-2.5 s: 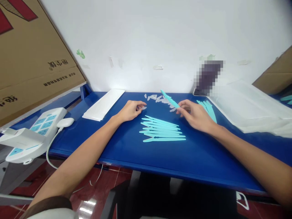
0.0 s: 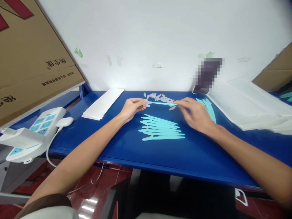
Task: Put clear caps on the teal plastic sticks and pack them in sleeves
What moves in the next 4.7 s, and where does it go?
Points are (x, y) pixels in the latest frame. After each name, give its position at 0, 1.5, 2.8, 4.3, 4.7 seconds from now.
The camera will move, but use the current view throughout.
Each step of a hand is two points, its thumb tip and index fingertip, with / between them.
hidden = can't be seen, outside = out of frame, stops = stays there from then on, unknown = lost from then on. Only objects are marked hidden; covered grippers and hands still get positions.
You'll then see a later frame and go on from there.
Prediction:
teal plastic stick bunch: (163, 103) (164, 103) (163, 108) (157, 112) (157, 112)
left hand: (148, 100)/(146, 102) (149, 100)/(147, 97) (155, 105)/(152, 106) (143, 100)/(141, 108) (143, 102)/(145, 105)
right hand: (179, 106)/(169, 104) (176, 107)/(170, 106) (174, 110)/(167, 110) (164, 120)/(165, 121) (166, 120)/(167, 124)

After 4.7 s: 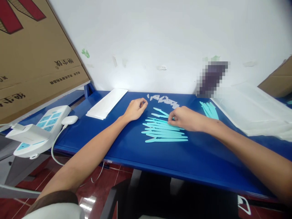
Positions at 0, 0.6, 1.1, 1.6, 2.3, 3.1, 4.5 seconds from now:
teal plastic stick bunch: hidden (161, 123) (182, 103) (182, 96) (180, 99) (174, 104) (170, 105)
clear plastic cap: hidden hidden hidden hidden (146, 109) (144, 108) (153, 102)
left hand: (147, 103)/(148, 106) (144, 103)/(145, 105) (145, 102)/(147, 100) (148, 105)/(151, 102) (146, 107)/(148, 102) (144, 109)/(142, 109) (152, 104)/(149, 101)
right hand: (170, 122)/(170, 126) (170, 126)/(175, 126) (181, 110)/(185, 112) (182, 104)/(184, 104) (180, 107)/(184, 104) (178, 108)/(181, 109) (179, 108)/(178, 112)

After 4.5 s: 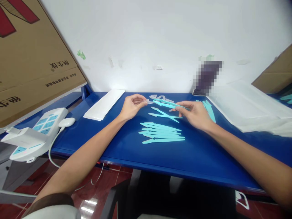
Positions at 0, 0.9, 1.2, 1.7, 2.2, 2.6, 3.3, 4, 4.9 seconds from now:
teal plastic stick bunch: (166, 104) (164, 107) (164, 108) (166, 105) (165, 108) (164, 112) (158, 113) (158, 113) hidden
teal plastic stick bunch: hidden hidden hidden hidden hidden hidden hidden (157, 126) (180, 96)
left hand: (149, 104)/(146, 101) (153, 105)/(150, 102) (153, 105)/(151, 102) (155, 107)/(154, 102) (157, 108)/(156, 104) (157, 112)/(157, 110) (154, 117)/(154, 112) (147, 102)/(149, 104) (146, 104)/(149, 101)
right hand: (175, 107)/(174, 111) (174, 108)/(176, 114) (174, 110)/(174, 114) (175, 107)/(172, 106) (172, 108)/(170, 109) (170, 114)/(168, 115) (166, 128)/(168, 128) (168, 129)/(170, 130) (178, 104)/(181, 106)

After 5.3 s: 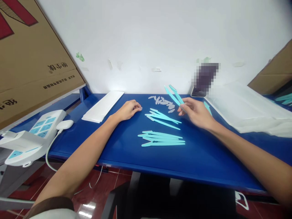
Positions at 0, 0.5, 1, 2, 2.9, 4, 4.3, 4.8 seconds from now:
teal plastic stick bunch: (176, 97) (171, 100) (166, 105) (168, 103) (165, 108) (163, 110) (164, 111) (162, 113)
clear plastic cap: (141, 109) (150, 98) (150, 99) (147, 100) (150, 104) (152, 106) (154, 107) hidden
left hand: (141, 109)/(141, 109) (150, 99)/(151, 100) (149, 98)/(151, 96) (148, 98)/(147, 98) (150, 100)/(148, 101) (152, 103)/(152, 104) (154, 106)/(154, 106) (155, 103)/(165, 101)
right hand: (179, 105)/(178, 106) (180, 105)/(178, 107) (177, 109)/(175, 112) (178, 108)/(172, 110) (176, 111)/(175, 117) (172, 114)/(172, 119) (172, 115)/(172, 119) (169, 116)/(174, 122)

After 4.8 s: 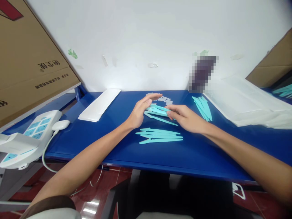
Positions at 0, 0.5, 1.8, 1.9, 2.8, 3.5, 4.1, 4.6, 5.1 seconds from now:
teal plastic stick bunch: hidden hidden (160, 120) (161, 109) (175, 94) (176, 98) (179, 92) (178, 92) (175, 92)
clear plastic cap: hidden hidden hidden hidden (142, 101) (139, 108) stops
left hand: (152, 99)/(162, 97) (147, 95)/(152, 95) (142, 101)/(143, 106) (141, 101)/(142, 105) (141, 104)/(144, 105) (139, 109)/(139, 104) (139, 110)/(139, 108) (138, 103)/(137, 104) (141, 108)/(139, 109)
right hand: (166, 112)/(171, 119) (167, 114)/(165, 116) (165, 128)/(175, 127) (166, 117)/(175, 118) (177, 95)/(179, 106) (173, 100)/(172, 99) (180, 96)/(179, 97) (182, 95)/(175, 102) (176, 99)/(171, 97)

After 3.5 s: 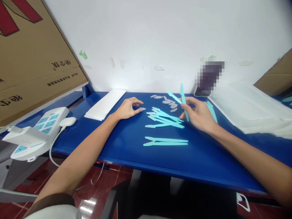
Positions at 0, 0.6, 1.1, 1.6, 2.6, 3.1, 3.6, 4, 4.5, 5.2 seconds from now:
teal plastic stick bunch: (182, 102) (186, 96) (184, 95) (181, 95) (175, 102) (176, 100) (175, 103) (170, 108) (166, 113) (167, 115)
clear plastic cap: (143, 109) (145, 110) (143, 110) (144, 109) (145, 111) (142, 108) (148, 104) (155, 105) (157, 110) (160, 112)
left hand: (143, 110)/(143, 105) (144, 111)/(143, 109) (143, 104)/(142, 105) (145, 109)/(144, 110) (144, 111)/(145, 109) (140, 107)/(141, 108) (146, 104)/(147, 104) (155, 107)/(154, 106) (159, 111)/(158, 111) (162, 114)/(162, 114)
right hand: (179, 103)/(177, 102) (186, 100)/(185, 101) (188, 99)/(180, 105) (182, 102)/(177, 100) (176, 107)/(176, 109) (179, 103)/(174, 111) (178, 106)/(179, 115) (175, 111)/(180, 119) (174, 114)/(171, 117) (172, 116)/(170, 120)

